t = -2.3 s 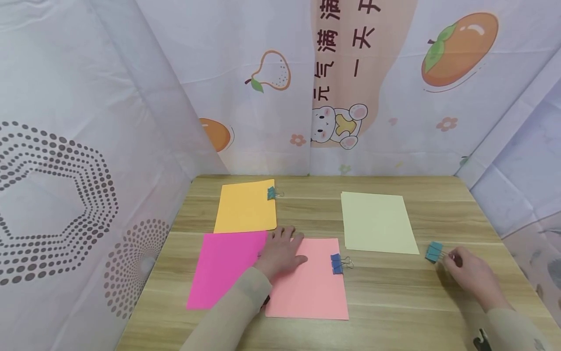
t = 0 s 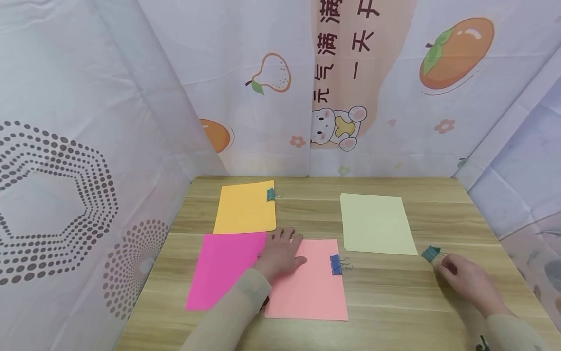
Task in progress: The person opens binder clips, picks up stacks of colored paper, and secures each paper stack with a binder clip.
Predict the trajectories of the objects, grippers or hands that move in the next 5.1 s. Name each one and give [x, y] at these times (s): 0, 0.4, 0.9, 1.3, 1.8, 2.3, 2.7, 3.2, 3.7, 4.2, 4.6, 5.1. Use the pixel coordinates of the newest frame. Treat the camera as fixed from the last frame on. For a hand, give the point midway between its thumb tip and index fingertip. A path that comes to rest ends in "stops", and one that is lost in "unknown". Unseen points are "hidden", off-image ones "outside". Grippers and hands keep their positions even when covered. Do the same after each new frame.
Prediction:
right hand: [443, 271] [442, 272] [448, 266] [448, 259] [443, 261] [441, 262] [441, 264] [440, 265] [439, 265] [440, 266] stops

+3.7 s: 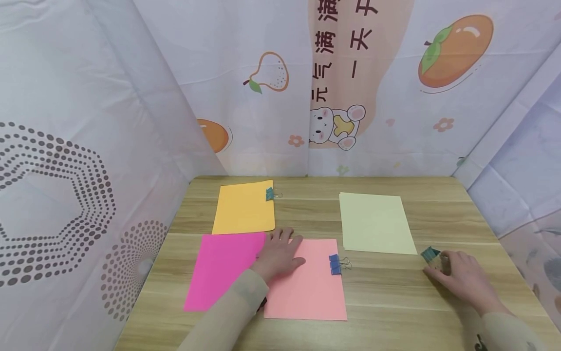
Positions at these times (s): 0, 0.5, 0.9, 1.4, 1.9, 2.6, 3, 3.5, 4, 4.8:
left hand: [301, 251] [301, 251] [301, 251] [301, 251] [301, 251] [301, 250] [301, 251] [301, 251] [302, 250] [335, 249]

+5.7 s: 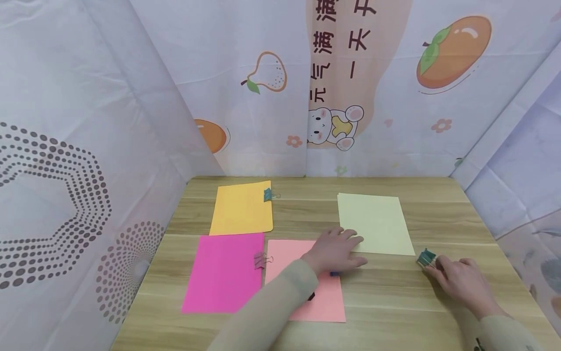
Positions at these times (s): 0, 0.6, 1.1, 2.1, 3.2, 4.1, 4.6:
pale yellow-green paper stack: [373, 223] [373, 223] [370, 222] [348, 218] [344, 218] stops
left hand: [364, 253] [377, 268] [371, 262] [339, 252] [326, 228] [324, 228] [317, 226]

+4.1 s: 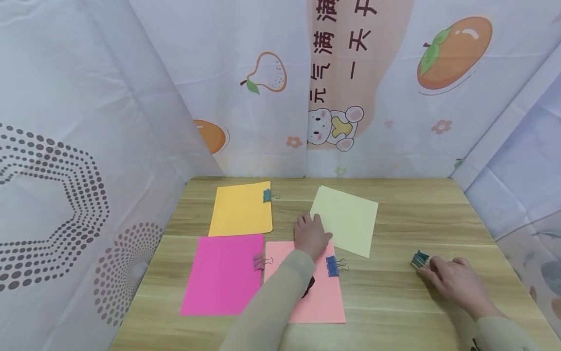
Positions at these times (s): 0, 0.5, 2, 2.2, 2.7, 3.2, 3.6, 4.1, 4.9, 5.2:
teal binder clip: [421, 259] [421, 260] [421, 262] [422, 262] [421, 263] [417, 260] [415, 258] [404, 253] [386, 242] [384, 240]
pale yellow-green paper stack: [343, 219] [341, 222] [338, 222] [342, 224] [340, 223] [333, 214] [328, 204] [322, 200] [331, 212] [335, 215]
left hand: [324, 229] [316, 227] [308, 227] [307, 224] [304, 225] [298, 226] [294, 218] [289, 220] [294, 227] [297, 229]
right hand: [429, 276] [430, 277] [430, 279] [430, 279] [429, 279] [426, 277] [425, 275] [413, 269] [395, 257] [393, 255]

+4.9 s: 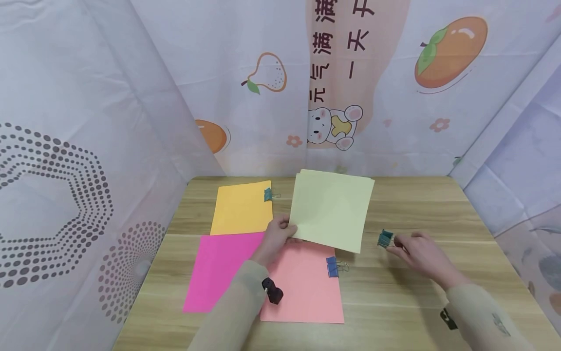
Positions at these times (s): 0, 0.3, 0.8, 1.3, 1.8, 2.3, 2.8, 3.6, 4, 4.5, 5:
teal binder clip: [386, 239] [383, 237] [381, 235] [379, 236] [380, 235] [380, 236] [379, 234] [375, 234] stops
pale yellow-green paper stack: [331, 210] [335, 213] [338, 216] stops
left hand: [295, 225] [297, 227] [299, 229] [301, 231] [301, 231] [301, 231] [300, 231] [301, 232] [305, 232] [303, 229] [302, 228]
right hand: [395, 253] [392, 251] [388, 251] [388, 250] [389, 249] [389, 249] [389, 247] [386, 245] stops

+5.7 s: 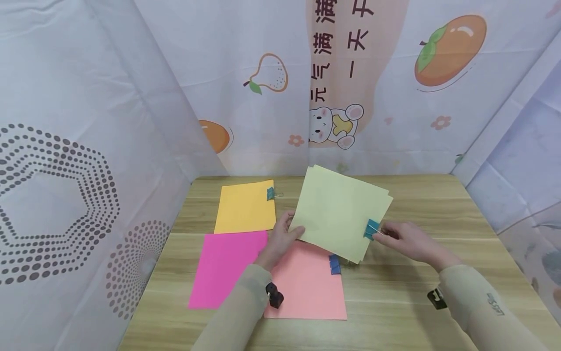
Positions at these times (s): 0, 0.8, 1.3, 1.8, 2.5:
teal binder clip: [373, 229] [371, 227] [365, 220] [356, 218] [346, 208]
pale yellow-green paper stack: [340, 214] [338, 210] [332, 209] [328, 207] [319, 209]
right hand: [381, 241] [377, 239] [369, 221] [375, 214] [378, 223]

